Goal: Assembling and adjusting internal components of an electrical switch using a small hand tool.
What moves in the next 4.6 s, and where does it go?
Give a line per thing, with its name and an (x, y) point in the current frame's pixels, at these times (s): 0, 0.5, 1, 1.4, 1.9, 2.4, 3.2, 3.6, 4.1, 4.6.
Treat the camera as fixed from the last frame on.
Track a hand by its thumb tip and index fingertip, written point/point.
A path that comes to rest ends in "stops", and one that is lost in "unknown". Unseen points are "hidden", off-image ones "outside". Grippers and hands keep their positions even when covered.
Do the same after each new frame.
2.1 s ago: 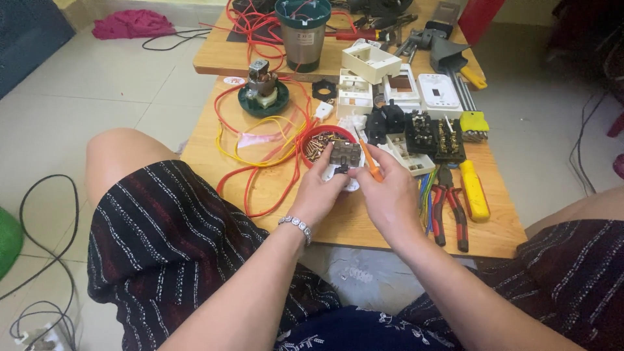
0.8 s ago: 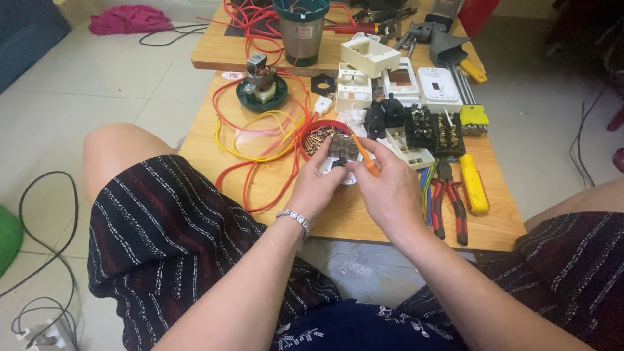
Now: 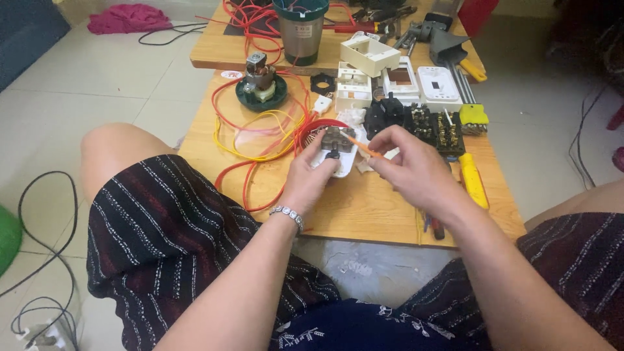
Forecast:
small orange screwdriver: (363, 147) (361, 163) (360, 162) (361, 164) (361, 163) (360, 165) (361, 160) stops
right hand: (377, 163)/(375, 146) (379, 170)/(369, 164) (377, 170)/(368, 165) (377, 171)/(369, 164) (378, 172)/(369, 166) (377, 169)/(367, 165) (383, 167)/(373, 161) stops

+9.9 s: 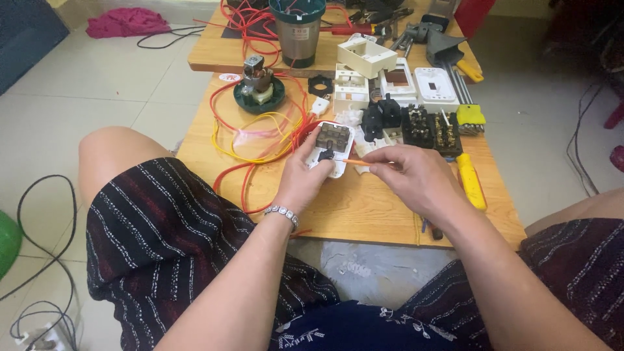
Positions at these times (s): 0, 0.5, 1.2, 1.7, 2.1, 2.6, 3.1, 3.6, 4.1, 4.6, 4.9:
white switch plate with dark terminal blocks: (331, 148) (330, 148) (330, 149) (331, 149) (331, 148) (333, 149) (330, 147) (329, 147) (332, 147) (340, 149) (301, 131)
small orange screwdriver: (361, 163) (369, 166) (364, 162) (368, 164) (363, 167) (361, 167) (361, 163) (360, 162) (368, 173) (369, 180) (372, 186)
left hand: (332, 167)/(321, 127) (332, 167)/(321, 127) (334, 168)/(324, 127) (334, 167)/(324, 126) (334, 167)/(324, 126) (336, 169)/(327, 127) (334, 166)/(322, 127) (334, 164)/(321, 126) (331, 172)/(330, 123) (331, 178)/(341, 132) (305, 149)/(283, 109)
right hand: (380, 171)/(368, 164) (375, 179)/(366, 166) (377, 175)/(366, 170) (376, 177)/(375, 171) (375, 177)/(371, 170) (375, 172)/(367, 173) (380, 171)/(375, 171) (381, 169)/(377, 169) (381, 182)/(380, 176) (378, 195)/(372, 179) (342, 194)/(339, 191)

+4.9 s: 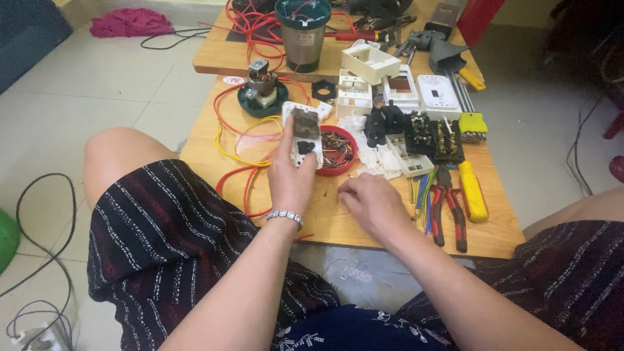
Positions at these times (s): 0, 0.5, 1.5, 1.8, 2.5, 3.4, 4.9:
white switch plate with dark terminal blocks: (304, 135) (297, 141) (329, 145) (331, 146) (332, 149) (336, 149) (327, 147)
small orange screwdriver: (384, 194) (406, 211) stops
left hand: (307, 152)/(287, 112) (308, 157)/(279, 124) (350, 168)/(331, 149) (350, 169)/(333, 149) (352, 167)/(340, 151) (353, 165)/(340, 150) (341, 171)/(328, 151)
right hand: (344, 197)/(341, 194) (329, 195)/(326, 192) (373, 147)/(373, 144) (366, 145)/(364, 143) (359, 147)/(355, 147) (356, 152)/(353, 142) (356, 158)/(352, 153)

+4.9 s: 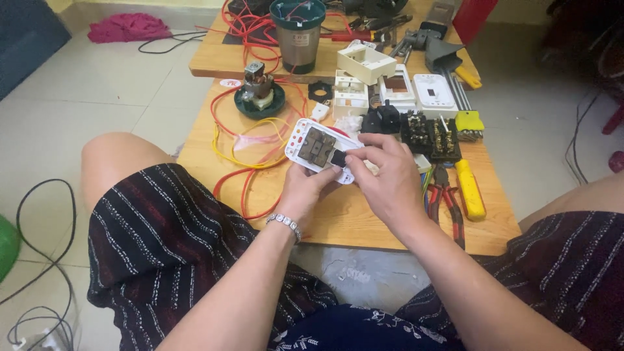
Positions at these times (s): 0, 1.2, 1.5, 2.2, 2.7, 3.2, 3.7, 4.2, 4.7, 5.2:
small orange screwdriver: (368, 194) (368, 194) (368, 194) (368, 194) (368, 194) (363, 190) (360, 187) (357, 167) (354, 172) (349, 172)
left hand: (337, 174)/(324, 154) (329, 168)/(301, 131) (326, 171)/(308, 135) (328, 169)/(306, 133) (331, 169)/(308, 133) (329, 166)/(307, 138) (319, 164)/(301, 138) (328, 171)/(310, 142) stops
right hand: (351, 161)/(347, 155) (337, 180)/(338, 158) (339, 189)/(334, 163) (343, 197)/(331, 159) (350, 188)/(331, 160) (355, 175)/(332, 155) (367, 200)/(366, 191) (364, 178)/(357, 163) (362, 179)/(356, 173) (357, 180)/(354, 173)

